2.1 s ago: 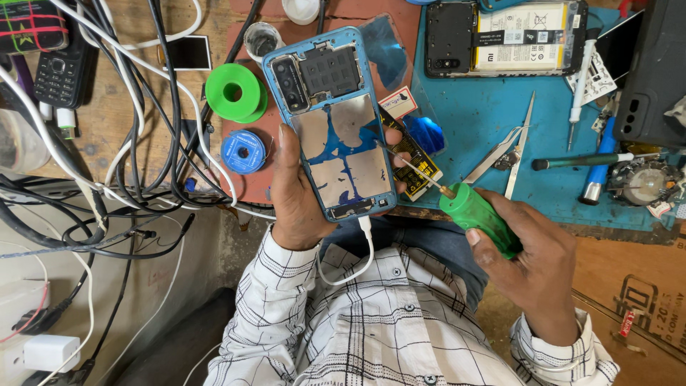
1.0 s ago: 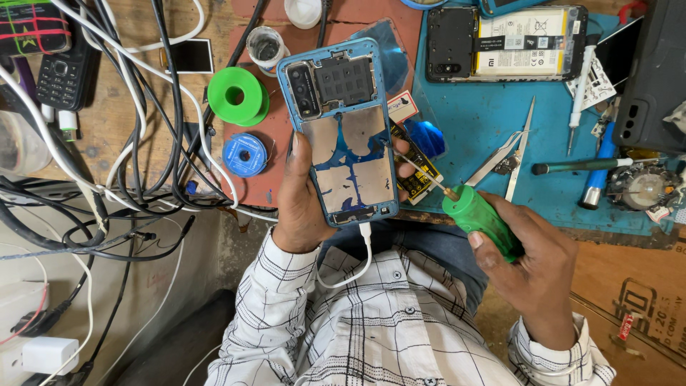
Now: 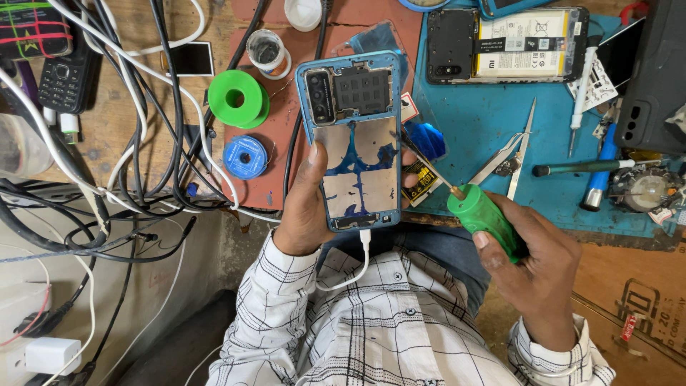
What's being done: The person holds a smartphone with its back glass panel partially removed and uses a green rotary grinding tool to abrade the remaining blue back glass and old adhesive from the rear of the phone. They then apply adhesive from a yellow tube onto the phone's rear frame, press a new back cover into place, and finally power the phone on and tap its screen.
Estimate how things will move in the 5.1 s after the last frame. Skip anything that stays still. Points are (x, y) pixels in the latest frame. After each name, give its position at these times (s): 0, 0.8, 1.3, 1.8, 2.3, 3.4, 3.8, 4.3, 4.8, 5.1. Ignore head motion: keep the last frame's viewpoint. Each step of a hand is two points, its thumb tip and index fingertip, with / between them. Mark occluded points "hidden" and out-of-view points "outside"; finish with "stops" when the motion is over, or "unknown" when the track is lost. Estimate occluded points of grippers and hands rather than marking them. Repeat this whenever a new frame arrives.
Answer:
blue smartphone with exposed back: (354, 143) (377, 157) (384, 158) (367, 147) (392, 152) (348, 121) (371, 126) (393, 142) stops
green rotary grinding tool: (485, 219) (493, 213) (497, 210) (503, 219) (482, 229) (471, 232) (467, 231) (454, 227) (449, 222) (450, 221)
left hand: (312, 143)/(386, 127) (338, 153)/(398, 147) (342, 150)/(402, 151) (302, 132)/(396, 131) (316, 138)/(401, 133) (250, 120)/(374, 100) (271, 120)/(391, 112) (297, 120)/(410, 122) stops
right hand: (480, 231)/(492, 196) (489, 228)/(505, 193) (495, 225)/(512, 193) (496, 231)/(504, 195) (479, 234)/(493, 199) (470, 238)/(484, 200) (470, 236)/(481, 198) (451, 230)/(469, 189) (455, 221)/(475, 182) (454, 219)/(476, 181)

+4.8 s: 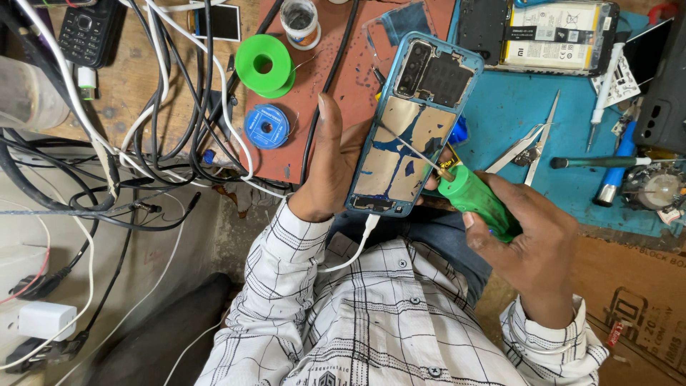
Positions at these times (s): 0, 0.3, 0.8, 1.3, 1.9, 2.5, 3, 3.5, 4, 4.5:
blue smartphone with exposed back: (413, 125) (413, 126) (409, 125) (410, 125) (406, 132) (375, 112) (352, 101) stops
green rotary grinding tool: (477, 199) (476, 199) (475, 199) (474, 199) (474, 200) (524, 200) outside (685, 158) stops
yellow and black adhesive tube: (449, 160) (449, 160) (449, 160) (449, 160) (449, 160) (449, 160) (449, 160) (449, 160) (425, 133) (428, 127)
left hand: (318, 98)/(430, 113) (317, 102)/(427, 114) (316, 106)/(423, 118) (324, 113)/(425, 117) (304, 93)/(423, 120) (272, 99)/(401, 96) (247, 95)/(374, 75) (250, 96)/(371, 63) (261, 95)/(363, 54) (296, 91)/(380, 74)
right hand: (462, 214)/(485, 177) (461, 212)/(485, 176) (461, 211)/(484, 174) (457, 214)/(480, 178) (456, 215)/(477, 178) (527, 211)/(526, 176) (665, 173)/(651, 167) (576, 167)/(593, 150) (428, 201)/(443, 163) (418, 198)/(431, 164)

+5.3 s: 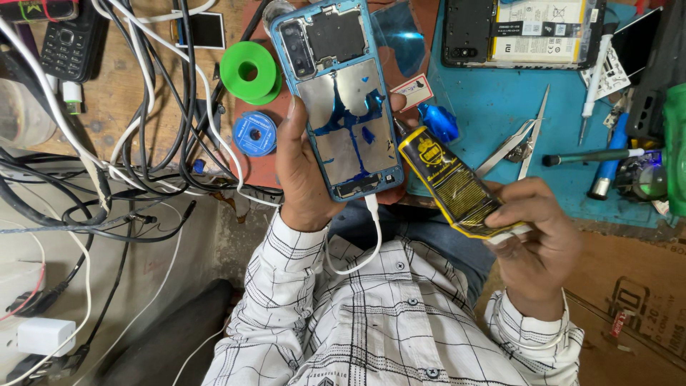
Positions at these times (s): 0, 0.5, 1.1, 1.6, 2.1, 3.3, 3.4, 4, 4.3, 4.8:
blue smartphone with exposed back: (339, 101) (352, 104) (387, 113) (390, 113) (394, 117) (395, 118) (394, 117) (391, 117) stops
yellow and black adhesive tube: (452, 182) (497, 170) (523, 98) (476, 65) (464, 50) (466, 50) (469, 48) (494, 47) (518, 41) (495, 57)
left hand: (289, 101)/(365, 76) (295, 103)/(388, 87) (326, 105)/(411, 95) (328, 105)/(410, 100) (334, 111)/(413, 96) (336, 113)/(414, 102) (335, 112)/(414, 102) (331, 112)/(413, 98) (329, 119)/(412, 106) (325, 116)/(408, 102)
right hand: (497, 232)/(499, 218) (512, 190)/(535, 157) (534, 128)/(573, 78) (507, 77)/(487, 41) (505, 40)/(483, 32) (511, 43)/(490, 29) (517, 42)/(493, 29) (539, 45)/(513, 31) (569, 45)/(541, 24) (538, 57)/(520, 43)

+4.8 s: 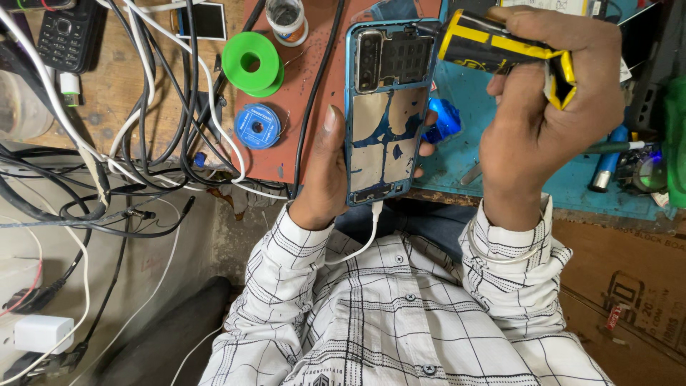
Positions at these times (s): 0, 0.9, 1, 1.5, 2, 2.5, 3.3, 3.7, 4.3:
blue smartphone with exposed back: (388, 113) (373, 108) (371, 107) (357, 103) (343, 100) (344, 101) (373, 102) (385, 101) (387, 101)
yellow and black adhesive tube: (499, 48) (493, 82) (487, 85) (467, 128) (463, 171) (440, 191) (404, 188) (407, 142) (412, 107)
left hand: (327, 110)/(409, 96) (310, 105)/(397, 87) (308, 102)/(395, 84) (292, 94)/(381, 76) (275, 93)/(368, 77) (263, 99)/(363, 73) (265, 98)/(380, 70) (278, 96)/(381, 78) (278, 95)/(391, 69)
right hand: (541, 50)/(523, 35) (526, 85)/(512, 68) (521, 89)/(508, 74) (495, 132)/(482, 116) (486, 176)/(478, 157) (464, 191)/(452, 182) (430, 182)/(412, 169) (441, 137)/(419, 124) (447, 100)/(422, 87)

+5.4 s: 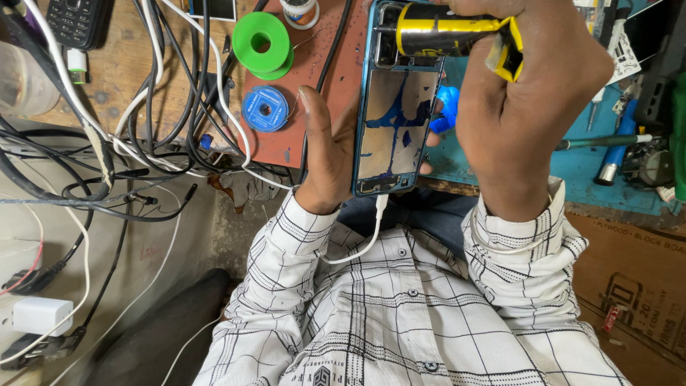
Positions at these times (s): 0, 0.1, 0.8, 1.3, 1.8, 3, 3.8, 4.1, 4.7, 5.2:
blue smartphone with exposed back: (399, 96) (399, 96) (398, 98) (394, 98) (397, 99) (403, 100) (373, 85) (366, 86) (361, 91) (360, 92)
yellow and black adhesive tube: (452, 32) (457, 25) (485, 20) (474, 51) (457, 80) (473, 27) (526, 151) (475, 208) (448, 215) (494, 219)
left hand: (298, 94)/(407, 83) (299, 95)/(406, 82) (295, 98)/(404, 84) (292, 97)/(402, 82) (292, 96)/(402, 82) (306, 100)/(406, 84) (262, 82)/(393, 68) (253, 86)/(388, 66) (245, 92)/(381, 70) (248, 93)/(381, 70)
right hand: (503, 42)/(472, 14) (507, 29)/(488, 0) (540, 24)/outside (522, 65)/(487, 34) (501, 85)/(474, 64) (533, 33)/outside (520, 172)/(529, 139) (463, 213)/(474, 193) (435, 227)/(436, 218) (496, 228)/(505, 207)

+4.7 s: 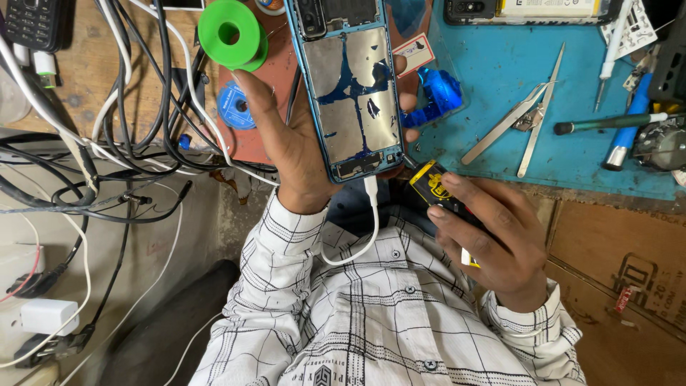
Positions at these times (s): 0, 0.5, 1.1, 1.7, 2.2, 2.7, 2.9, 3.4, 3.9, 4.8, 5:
blue smartphone with exposed back: (349, 77) (349, 79) (348, 82) (340, 77) stops
yellow and black adhesive tube: (448, 204) (495, 207) (450, 208) (488, 199) (427, 207) (564, 159) (586, 126) (491, 241) (438, 199) (505, 152) (642, 10)
left hand: (227, 85)/(371, 52) (230, 86)/(371, 52) (224, 91)/(364, 55) (219, 89)/(358, 41) (219, 89)/(358, 34) (215, 88)/(357, 34) (216, 87)/(355, 32) (214, 88)/(357, 36) (218, 87)/(354, 36) (227, 94)/(359, 39) (229, 92)/(356, 27)
right hand: (435, 216)/(434, 208) (497, 217)/(507, 194) (430, 227)/(430, 224) (473, 206)/(511, 185) (419, 220)/(434, 222) (571, 184)/(602, 164) (601, 158)/(605, 146) (489, 277)/(479, 187) (427, 210)/(453, 171) (470, 167)/(523, 113) (594, 56)/(624, 31)

